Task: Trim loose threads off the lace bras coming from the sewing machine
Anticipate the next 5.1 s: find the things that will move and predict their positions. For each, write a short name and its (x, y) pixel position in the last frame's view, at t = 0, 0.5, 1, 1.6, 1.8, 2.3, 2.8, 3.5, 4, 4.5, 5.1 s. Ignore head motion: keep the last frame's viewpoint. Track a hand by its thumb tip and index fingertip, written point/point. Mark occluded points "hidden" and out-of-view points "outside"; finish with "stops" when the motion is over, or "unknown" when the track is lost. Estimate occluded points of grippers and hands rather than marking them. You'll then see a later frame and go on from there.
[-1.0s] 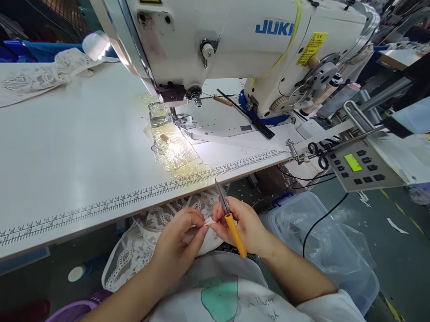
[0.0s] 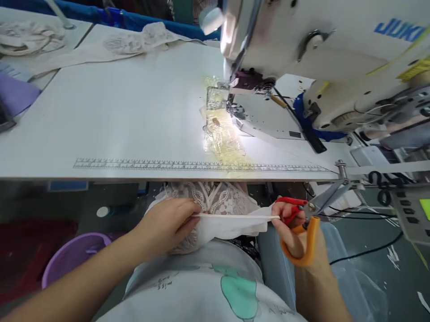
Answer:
scissors with orange and red handles: (309, 215) (322, 233) (302, 212) (274, 212) (193, 218) (222, 221) (231, 234) (226, 217) (241, 210) (243, 197) (246, 196)
white lace bra: (205, 228) (204, 238) (188, 239) (198, 220) (217, 210) (194, 227) (185, 231) (168, 251) (190, 242) (197, 240) (200, 245)
left hand: (196, 216)/(196, 219) (182, 238)/(186, 242) (187, 218)/(182, 225) (201, 203)/(197, 207) (190, 210)/(194, 217) (176, 220)/(171, 229) (147, 213)/(147, 225) (177, 218)/(192, 234) (197, 226)/(206, 219) (204, 217)/(201, 235) (215, 213)/(200, 231)
right hand: (272, 217)/(283, 221) (279, 233)/(289, 237) (271, 217)/(283, 218) (254, 206)/(263, 204) (204, 228)/(206, 220) (215, 233)/(223, 229) (220, 238)/(229, 235) (199, 232)/(211, 218) (207, 222)/(221, 216) (211, 214)/(225, 206) (212, 210)/(228, 205)

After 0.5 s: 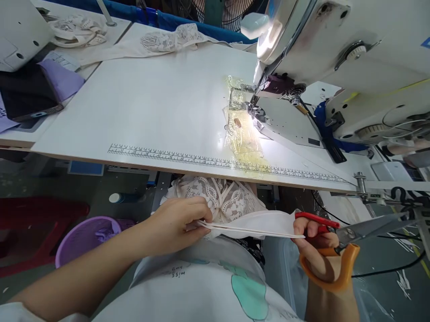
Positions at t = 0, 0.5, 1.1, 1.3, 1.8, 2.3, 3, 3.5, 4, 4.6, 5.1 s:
scissors with orange and red handles: (343, 239) (322, 216) (291, 214) (211, 209) (239, 216) (247, 229) (252, 210) (270, 204) (273, 191) stops
white lace bra: (222, 229) (211, 226) (217, 212) (233, 205) (213, 218) (206, 219) (199, 233) (217, 228) (225, 227) (228, 231) (225, 237)
left hand: (204, 226)/(206, 230) (210, 208)/(204, 214) (219, 197)/(214, 200) (209, 201)/(212, 209) (198, 208)/(191, 217) (177, 197)/(175, 208) (210, 204)/(223, 220) (224, 214)/(233, 209) (233, 207)/(228, 223) (242, 204)/(226, 219) (239, 205)/(223, 215)
right hand: (296, 234)/(306, 240) (290, 217)/(301, 220) (271, 205)/(280, 204) (220, 220)/(222, 213) (231, 226)/(240, 223) (236, 231)/(246, 230) (226, 220)/(236, 209) (235, 212)/(249, 208) (241, 204)/(253, 198) (241, 200)/(256, 198) (275, 213)/(256, 202)

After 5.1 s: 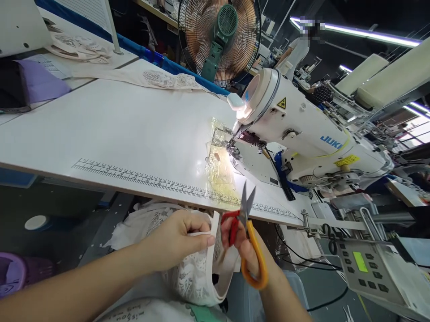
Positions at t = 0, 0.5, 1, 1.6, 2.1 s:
scissors with orange and red handles: (245, 227) (230, 260) stops
right hand: (243, 246)/(228, 235) (230, 292)/(236, 270) (221, 292)/(232, 273) (220, 293)/(226, 276) (218, 268)/(234, 272)

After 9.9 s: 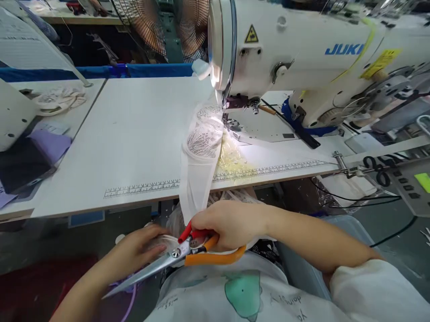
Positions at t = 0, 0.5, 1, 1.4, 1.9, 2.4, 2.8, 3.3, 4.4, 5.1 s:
scissors with orange and red handles: (181, 253) (192, 213) (192, 208) (191, 211) (187, 218) (233, 244) (225, 241) (239, 233) (238, 235) (249, 236)
white lace bra: (202, 249) (219, 236) (225, 233) (225, 232) (221, 240) (195, 243) (193, 245) (204, 245) (222, 256) (212, 253)
left hand: (167, 245)/(171, 241) (199, 230)/(200, 224) (204, 222)/(203, 217) (203, 219)/(201, 214) (202, 225)/(199, 224) (191, 224)/(190, 228) (191, 226)/(189, 231) (199, 236)/(198, 237) (214, 236)/(218, 243) unknown
right hand: (212, 242)/(210, 237) (210, 223)/(213, 214) (212, 216)/(218, 208) (215, 218)/(219, 210) (212, 218)/(208, 216) (229, 272)/(245, 252) (220, 268)/(236, 249) (220, 247)/(238, 236) (239, 242)/(239, 234) (247, 240)/(246, 238)

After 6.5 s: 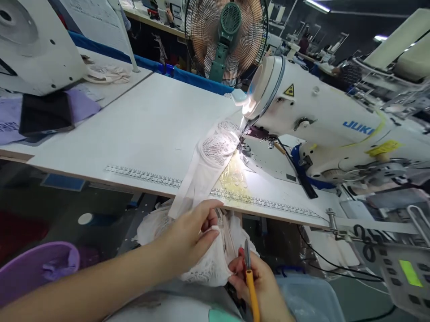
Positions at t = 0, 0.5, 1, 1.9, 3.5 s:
scissors with orange and red handles: (249, 276) (267, 238) (257, 228) (243, 256) (263, 252)
white lace bra: (205, 261) (225, 264) (211, 256) (202, 253) (187, 241)
left hand: (212, 230)/(222, 210) (239, 238)/(250, 217) (240, 240)/(219, 244) (230, 236)/(214, 236) (197, 154)/(204, 156)
right hand: (227, 279)/(233, 277) (239, 243)/(249, 236) (255, 254)/(241, 238) (235, 272)/(249, 273) (251, 245)/(255, 249)

